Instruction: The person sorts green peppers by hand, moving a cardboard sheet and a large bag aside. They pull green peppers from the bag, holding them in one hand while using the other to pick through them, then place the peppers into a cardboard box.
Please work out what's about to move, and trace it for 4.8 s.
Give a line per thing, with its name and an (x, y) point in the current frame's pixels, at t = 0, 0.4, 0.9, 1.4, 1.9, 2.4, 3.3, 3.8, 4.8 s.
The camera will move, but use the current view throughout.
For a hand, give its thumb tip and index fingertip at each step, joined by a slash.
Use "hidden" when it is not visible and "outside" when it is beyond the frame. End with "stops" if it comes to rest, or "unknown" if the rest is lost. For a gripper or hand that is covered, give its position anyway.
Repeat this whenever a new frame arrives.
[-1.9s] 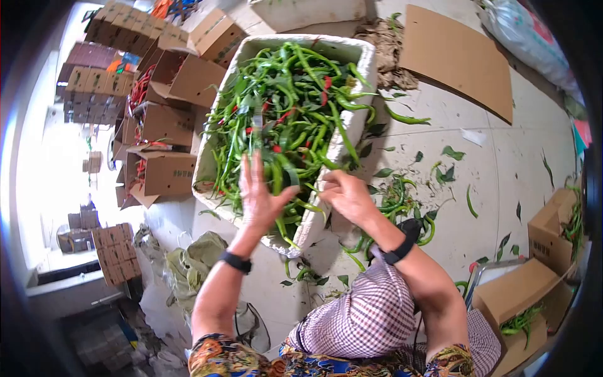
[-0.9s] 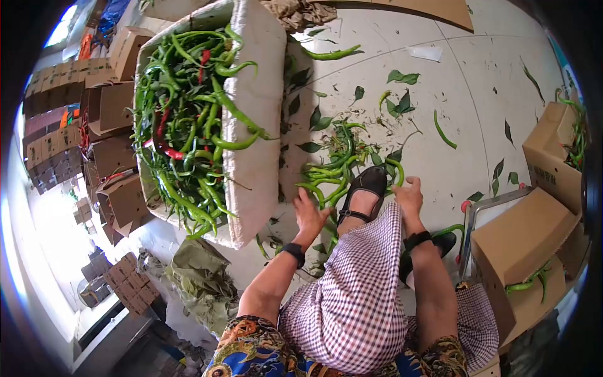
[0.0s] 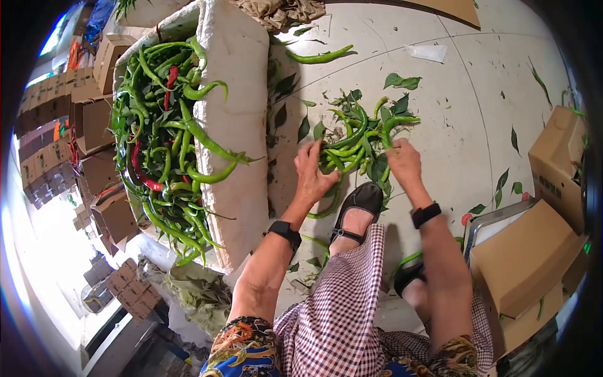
small bunch of green peppers with leaves: (347, 146) (353, 141) (349, 151) (351, 149) (353, 132) (159, 200) (89, 282) hidden hidden
thin dark green pepper: hidden hidden (401, 146) (415, 141) (376, 139) (570, 196) hidden hidden hidden
left hand: (338, 172)/(320, 141) (334, 157)/(328, 147) (330, 191)/(328, 174) (326, 179)/(302, 153) (358, 151)/(349, 141) (186, 227)/(198, 190) (233, 346)/(237, 325) (393, 132)/(384, 123) unknown
right hand: (389, 149)/(396, 147) (376, 153)/(385, 144) (393, 147)/(381, 149) (405, 152)/(401, 152) (354, 157)/(350, 148) (579, 183)/(568, 176) unknown

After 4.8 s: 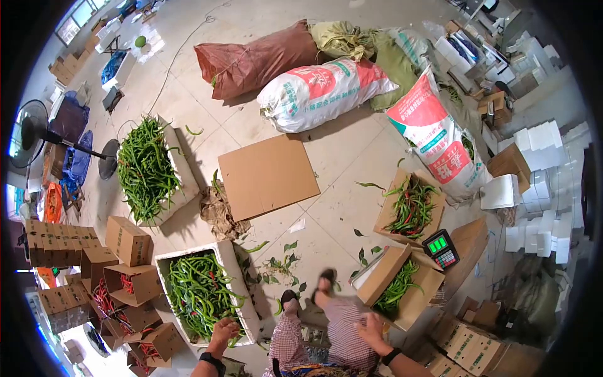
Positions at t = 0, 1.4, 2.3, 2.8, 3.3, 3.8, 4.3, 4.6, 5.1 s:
flat brown cardboard sheet: (269, 176) (284, 180) (182, 278) stops
left hand: (235, 321)/(236, 320) (256, 207)/(258, 207) (213, 363)/(212, 363) (213, 192)/(214, 193) (260, 103)/(257, 111) (228, 81)/(224, 84) (217, 64)/(205, 71) (231, 64)/(229, 68) (242, 83)/(241, 88)
right hand: (355, 323)/(364, 314) (362, 317)/(362, 319) (347, 277)/(348, 278) (329, 224)/(325, 228) (301, 127)/(298, 132) (276, 112)/(272, 116) (278, 102)/(271, 111) (273, 107)/(270, 116) (286, 113)/(287, 113)

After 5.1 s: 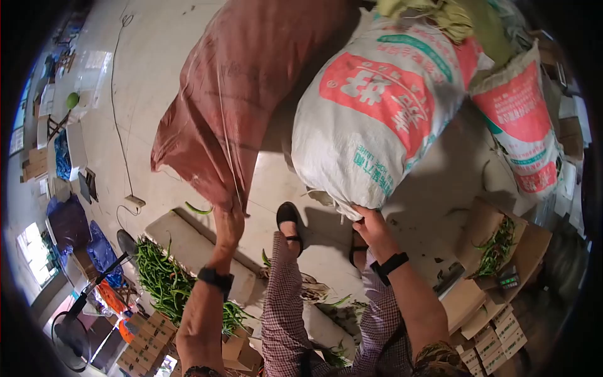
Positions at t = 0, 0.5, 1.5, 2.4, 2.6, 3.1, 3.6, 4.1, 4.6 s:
large reddish woven sack: (245, 85) (322, 147) (339, 191) (386, 311) (384, 320) (387, 336) (394, 334) (383, 336) (376, 301)
full white sack with red and teal print: (377, 108) (439, 138) (444, 222) stops
left hand: (238, 193)/(241, 198) (401, 262)/(399, 251) (312, 287)/(307, 281) (366, 360)/(364, 358) (370, 364)/(368, 362) (378, 372)/(375, 370) (386, 370)/(380, 366) (389, 351)/(374, 351) (373, 328)/(363, 327)
right hand: (353, 208)/(353, 202) (471, 245)/(469, 247) (410, 259)/(411, 254) (425, 336)/(424, 332) (423, 340)/(423, 337) (423, 355)/(423, 352) (425, 350)/(428, 337) (424, 328)/(429, 316) (416, 286)/(420, 275)

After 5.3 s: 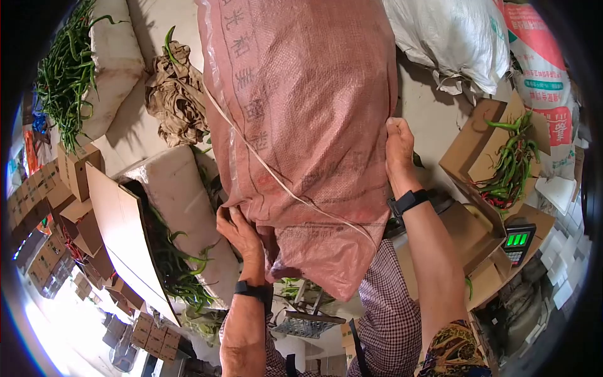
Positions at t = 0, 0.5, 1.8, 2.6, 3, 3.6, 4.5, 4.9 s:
large reddish woven sack: (301, 118) (299, 110) (361, 153) (357, 172) (323, 188) (341, 203) (326, 165) (330, 183)
small folding stool with woven seat: (306, 317) (306, 317) (306, 317) (306, 317) (312, 319) (316, 302) stops
left hand: (232, 208)/(222, 206) (223, 192)/(238, 184) (293, 303)/(295, 283) (351, 257)/(359, 238) (325, 259)/(336, 246) (341, 262)/(343, 256) (280, 233)/(282, 215) (297, 242)/(295, 227)
right hand: (390, 120)/(384, 124) (388, 112)/(373, 112) outside (332, 355)/(336, 345) (320, 322)/(319, 321) (372, 265)/(374, 266) (396, 234)/(396, 220) (383, 249)/(379, 233)

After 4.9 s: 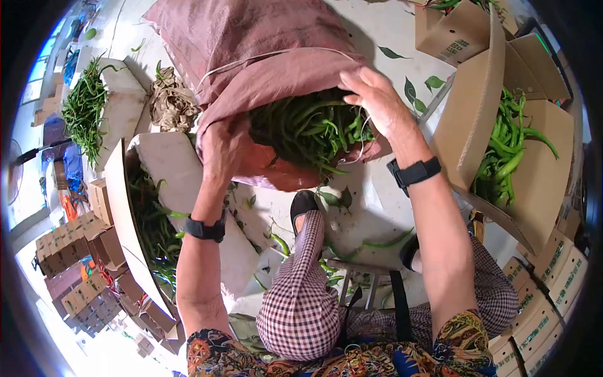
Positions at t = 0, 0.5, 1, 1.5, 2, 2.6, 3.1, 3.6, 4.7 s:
large reddish woven sack: (269, 66) (271, 70) (273, 65) (273, 60) (235, 79) stops
large handful of long green peppers: hidden hidden (322, 158) (346, 202) outside (305, 350) (293, 312) (310, 300) (319, 276)
long slender green pepper: hidden hidden hidden hidden hidden (386, 319) (484, 313) (485, 290) hidden
left hand: (253, 132)/(248, 119) (300, 138)/(290, 121) (291, 155)/(283, 136) (347, 238)/(330, 175) outside/(305, 376) (280, 369)/(327, 343) (273, 339)/(304, 302) (292, 326)/(320, 290) (309, 312)/(332, 277)
right hand: (344, 76)/(341, 78) (350, 128)/(356, 116) (371, 165)/(378, 149) (398, 143)/(405, 123) (488, 229)/(443, 198) (384, 318)/(364, 304) (496, 307)/(481, 293) (543, 275)/(541, 262) (358, 347)/(356, 331)

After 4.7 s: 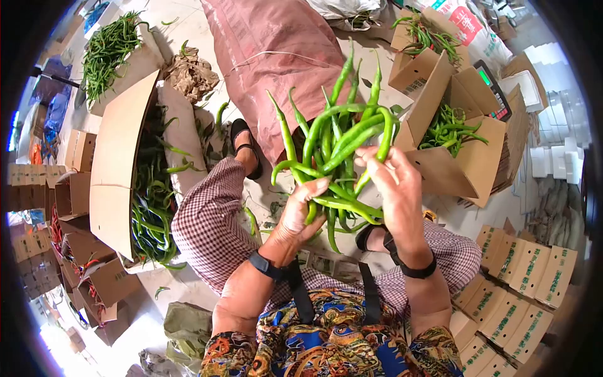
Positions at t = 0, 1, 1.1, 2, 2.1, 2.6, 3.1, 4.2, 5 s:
large handful of long green peppers: (330, 151) (326, 139) (326, 143) (330, 147) (327, 147) (311, 154) (313, 149) (313, 156) (314, 144)
hook-shaped light green pepper: (385, 137) (462, 147) (465, 147) hidden hidden hidden hidden hidden hidden
few light green peppers: hidden (342, 194) (344, 194) (342, 193) (335, 189) (340, 161) (360, 160) hidden hidden
pair of thin curved green peppers: hidden hidden hidden hidden hidden hidden hidden (403, 168) (493, 144)
left hand: (320, 178)/(332, 167) (309, 174)/(329, 159) (310, 174)/(330, 159) (325, 179)/(338, 166) (330, 183)/(340, 164) (321, 179)/(329, 159) (319, 170)/(328, 153) (322, 180)/(331, 157) (325, 180)/(327, 152)
right hand: (372, 160)/(367, 154) (463, 168)/(447, 145) (469, 164)/(452, 144) (352, 208)/(359, 182) (350, 202)/(352, 182) (374, 188)/(346, 186) (379, 199)/(379, 167) (408, 175)/(392, 163) (500, 149)/(486, 133)

